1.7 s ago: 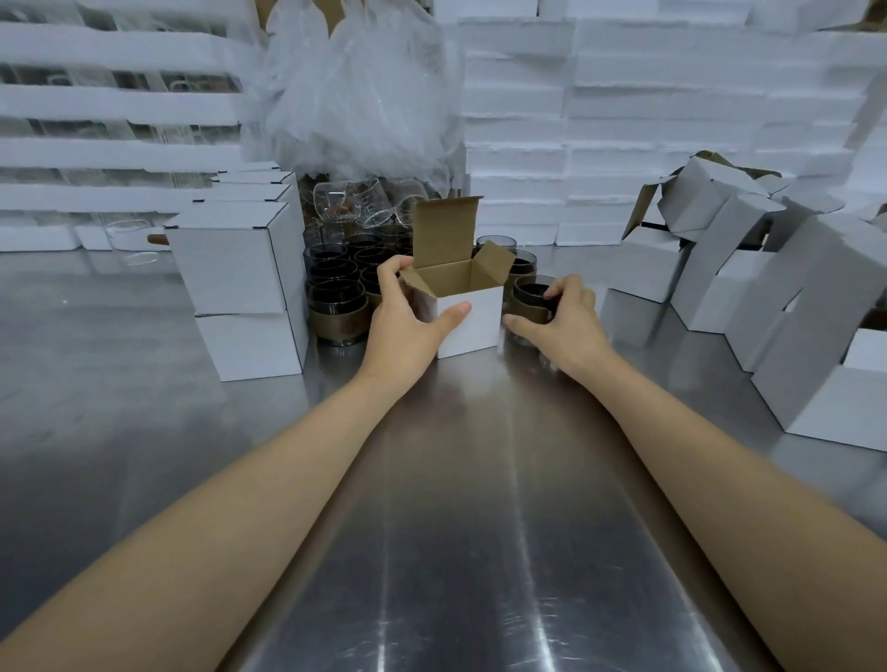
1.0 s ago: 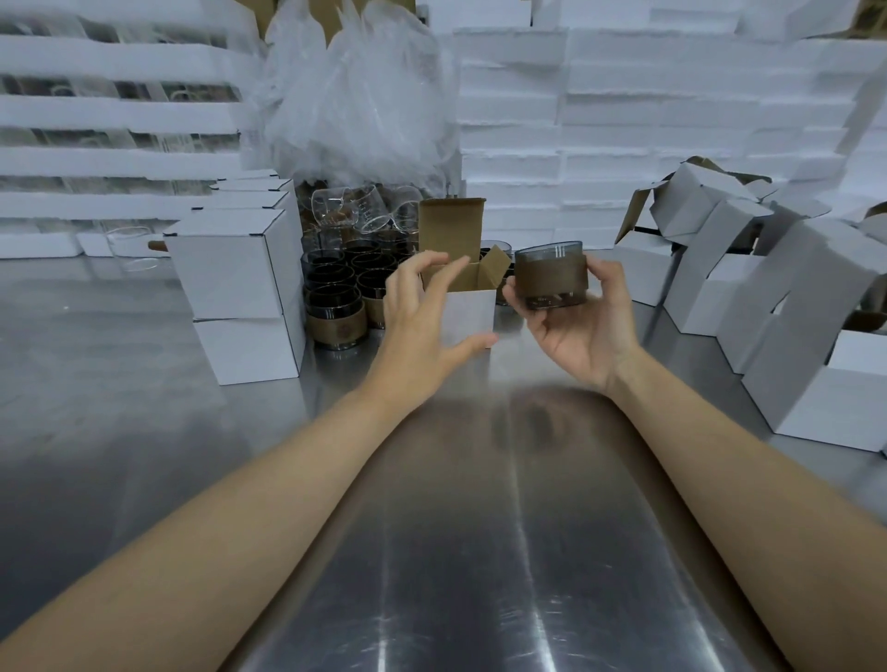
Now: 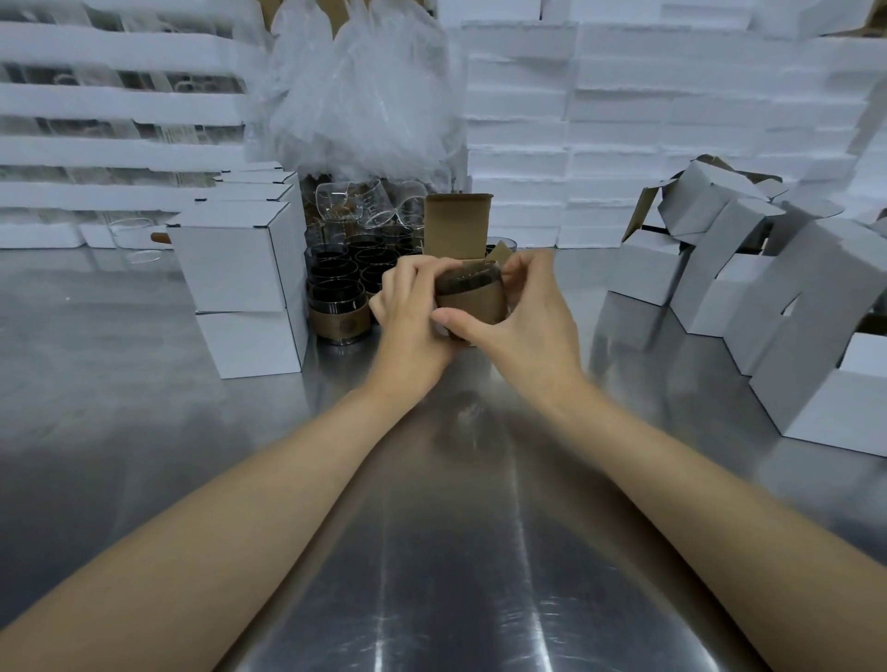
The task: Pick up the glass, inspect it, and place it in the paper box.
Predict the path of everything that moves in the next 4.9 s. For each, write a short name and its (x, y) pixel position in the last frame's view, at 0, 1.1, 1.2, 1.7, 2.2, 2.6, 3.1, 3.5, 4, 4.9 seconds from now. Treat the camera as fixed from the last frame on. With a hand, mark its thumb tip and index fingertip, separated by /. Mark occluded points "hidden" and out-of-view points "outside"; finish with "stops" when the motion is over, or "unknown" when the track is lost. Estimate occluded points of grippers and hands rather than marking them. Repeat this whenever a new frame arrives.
smoked glass with brown sleeve: (470, 295) (493, 289) (487, 292) (484, 290) (471, 292) (500, 253) (496, 265) hidden hidden hidden
small white paper box: (460, 299) (460, 299) (460, 299) (460, 299) (460, 299) (477, 304) (487, 315) (481, 320) (474, 324) (477, 326)
left hand: (472, 318)/(461, 266) (503, 321)/(460, 232) (508, 325)/(468, 239) (485, 324)/(467, 247) (472, 328)/(454, 247) (464, 306)/(469, 288) (472, 314)/(483, 310) (477, 308)/(478, 304) (453, 296)/(467, 306) (469, 278)/(470, 278)
right hand: (433, 312)/(504, 275) (519, 276)/(483, 272) (515, 287)/(473, 285) (488, 307)/(512, 254) (463, 318)/(480, 248) (493, 285)/(526, 245) (491, 293)/(509, 252) (500, 291)/(489, 296) (499, 289)/(496, 283) (499, 292)/(492, 275)

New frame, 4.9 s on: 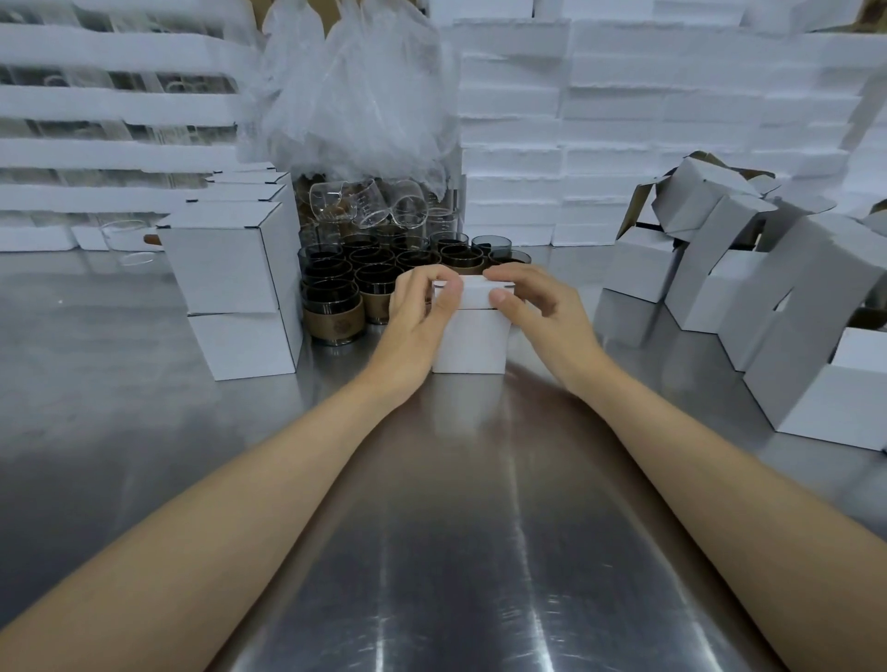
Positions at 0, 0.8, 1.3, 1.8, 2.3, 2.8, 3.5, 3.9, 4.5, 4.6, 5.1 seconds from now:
small white paper box: (470, 326) (466, 324) (538, 324) (571, 276) (541, 243) (491, 230) stops
small white paper box: (640, 263) (640, 263) (640, 263) (640, 263) (640, 263) (640, 263) (640, 263) (648, 258) (617, 253) (597, 259) (470, 282)
left hand: (462, 277)/(464, 277) (443, 297)/(459, 276) (440, 298)/(449, 268) (435, 286)/(466, 294) (438, 281)/(475, 305) (442, 282)/(478, 314) (446, 284)/(477, 321) (453, 290)/(484, 330) (450, 291)/(480, 323) (458, 306)/(478, 321) (482, 326)/(430, 250)
right hand: (492, 291)/(485, 274) (478, 318)/(482, 298) (544, 349)/(551, 289) (591, 300)/(602, 245) (563, 264)/(567, 228) (507, 220)/(517, 236) (557, 273)/(536, 261) (623, 269)/(629, 243) (598, 254)/(600, 234) (578, 257)/(577, 245) (447, 293)/(441, 286)

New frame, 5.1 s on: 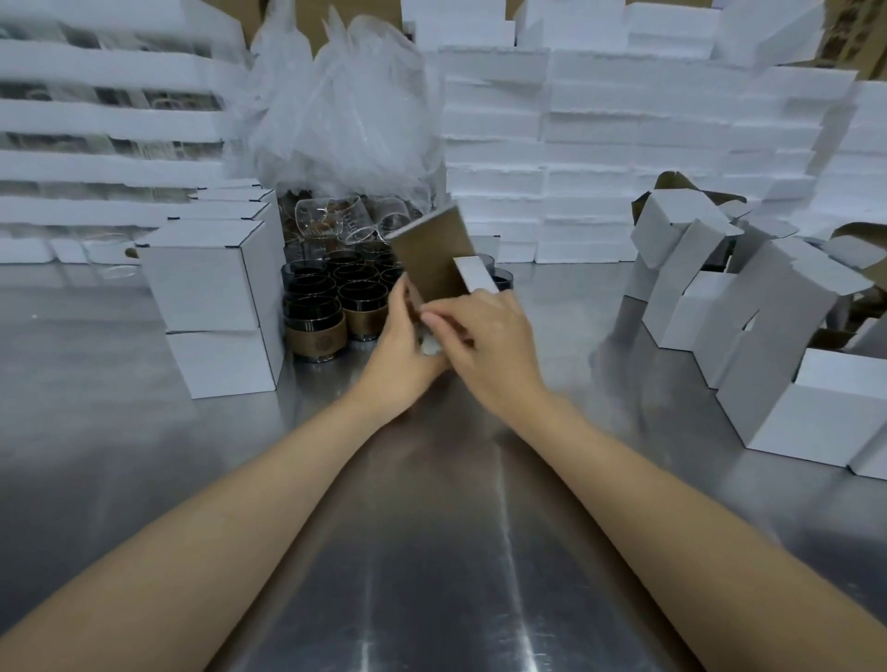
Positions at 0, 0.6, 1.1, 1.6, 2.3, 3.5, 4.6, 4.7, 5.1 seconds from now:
small white paper box: (450, 301) (458, 336) (457, 332) (455, 331) (442, 331) (448, 320) stops
smoked glass with brown sleeve: (502, 284) (502, 284) (502, 284) (502, 284) (502, 284) (478, 312) (453, 298) (461, 298) (460, 308)
left hand: (463, 344)/(412, 268) (462, 332)/(432, 264) (461, 328)/(414, 303) (477, 363)/(420, 306) (449, 331)/(396, 311) (468, 337)/(459, 274) (457, 334)/(436, 261) (472, 332)/(445, 266) (463, 335)/(431, 274)
right hand: (428, 312)/(421, 304) (493, 293)/(489, 270) (499, 297)/(508, 341) (489, 298)/(493, 340) (512, 312)/(508, 270) (447, 316)/(476, 274) (433, 338)/(474, 250) (446, 333)/(487, 262) (460, 339)/(480, 266)

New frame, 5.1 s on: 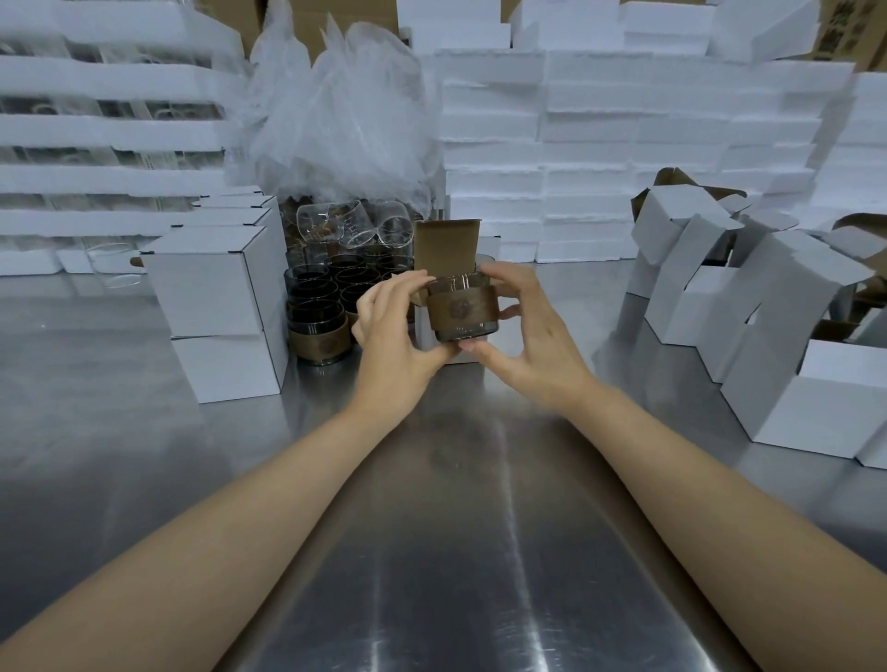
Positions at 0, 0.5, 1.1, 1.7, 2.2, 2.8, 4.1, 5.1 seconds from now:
smoked glass with brown sleeve: (462, 308) (474, 308) (471, 304) (465, 303) (478, 301) (466, 293) (455, 297) (472, 291)
left hand: (465, 335)/(432, 274) (481, 342)/(460, 265) (484, 339)/(437, 249) (489, 334)/(444, 257) (462, 306)/(459, 279) (472, 330)/(417, 242) (456, 339)/(419, 246) (472, 316)/(436, 261)
right hand: (462, 338)/(480, 265) (474, 342)/(473, 283) (468, 337)/(493, 271) (463, 337)/(487, 248) (479, 308)/(478, 274) (468, 332)/(486, 249) (453, 335)/(477, 265) (493, 280)/(498, 268)

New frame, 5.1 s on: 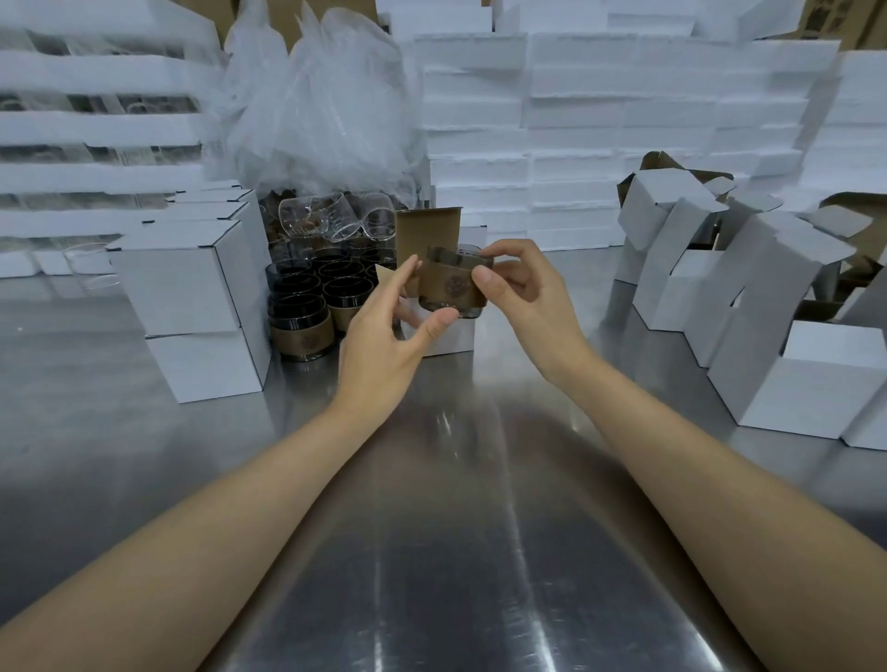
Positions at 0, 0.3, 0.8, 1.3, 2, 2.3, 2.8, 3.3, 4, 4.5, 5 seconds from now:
small white paper box: (438, 314) (433, 320) (448, 341) (449, 337) (450, 339) (446, 338) (447, 337) (449, 333) (526, 265) (508, 240) (504, 239)
smoked glass with brown sleeve: (453, 281) (459, 261) (452, 289) (448, 312) hidden hidden hidden hidden hidden hidden hidden
left hand: (453, 306)/(416, 252) (422, 311)/(431, 297) (427, 320)/(434, 323) (374, 291)/(384, 271) (413, 295)/(416, 288) (421, 293)/(437, 287) (420, 295)/(435, 289) (418, 309)/(439, 286) (414, 293)/(449, 316) (417, 301)/(456, 330) (426, 300)/(454, 334)
right hand: (474, 269)/(480, 257) (479, 261)/(493, 243) (470, 293)/(474, 275) (511, 270)/(519, 240) (466, 289)/(457, 280) (461, 299)/(452, 285) (458, 299)/(445, 285) (440, 351)/(448, 306) (541, 272)/(532, 240) (537, 263)/(543, 210) (531, 267)/(538, 208)

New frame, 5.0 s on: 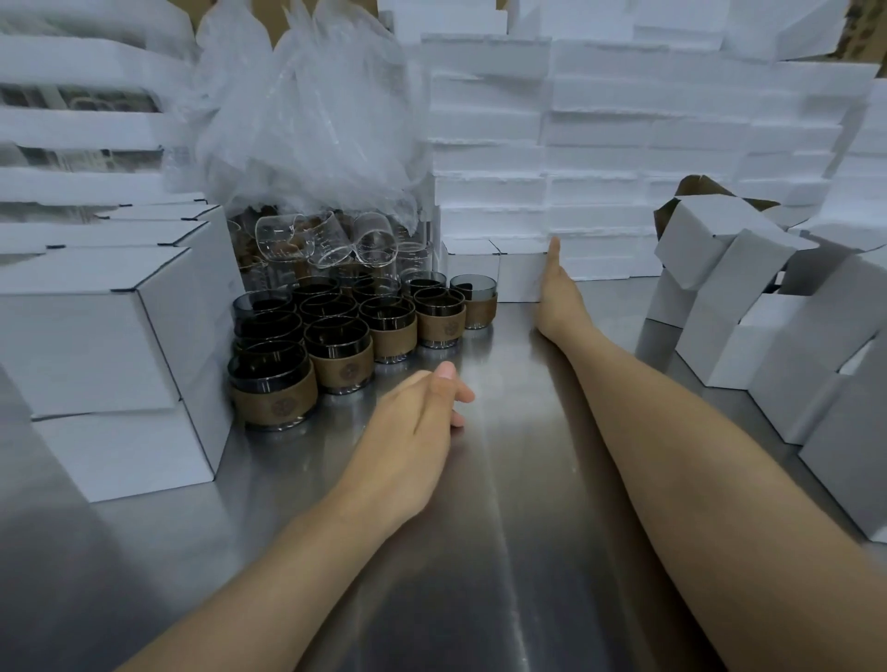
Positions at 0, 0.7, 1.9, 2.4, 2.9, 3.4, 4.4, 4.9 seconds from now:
small white paper box: (524, 270) (543, 277) (543, 277) (543, 277) (543, 277) (543, 277) hidden hidden
small white paper box: (737, 328) (737, 328) (456, 372) (455, 381) (457, 381) (469, 382) (513, 355) (531, 358)
smoked glass with brown sleeve: (340, 355) (340, 355) (340, 355) (340, 355) (340, 355) (340, 355) (414, 385) (432, 362)
left hand: (443, 359)/(475, 399) (438, 366)/(475, 414) (457, 368)/(411, 326) (445, 353)/(408, 331) (401, 345)/(402, 321) (411, 347)/(434, 323) (453, 423)/(378, 338) (481, 389)/(417, 306)
right hand: (551, 301)/(560, 235) (649, 344)/(665, 288) (556, 338)/(521, 278) (477, 350)/(461, 326) (450, 372)/(487, 320) (458, 404)/(501, 351) (507, 362)/(557, 324) (440, 408)/(459, 300)

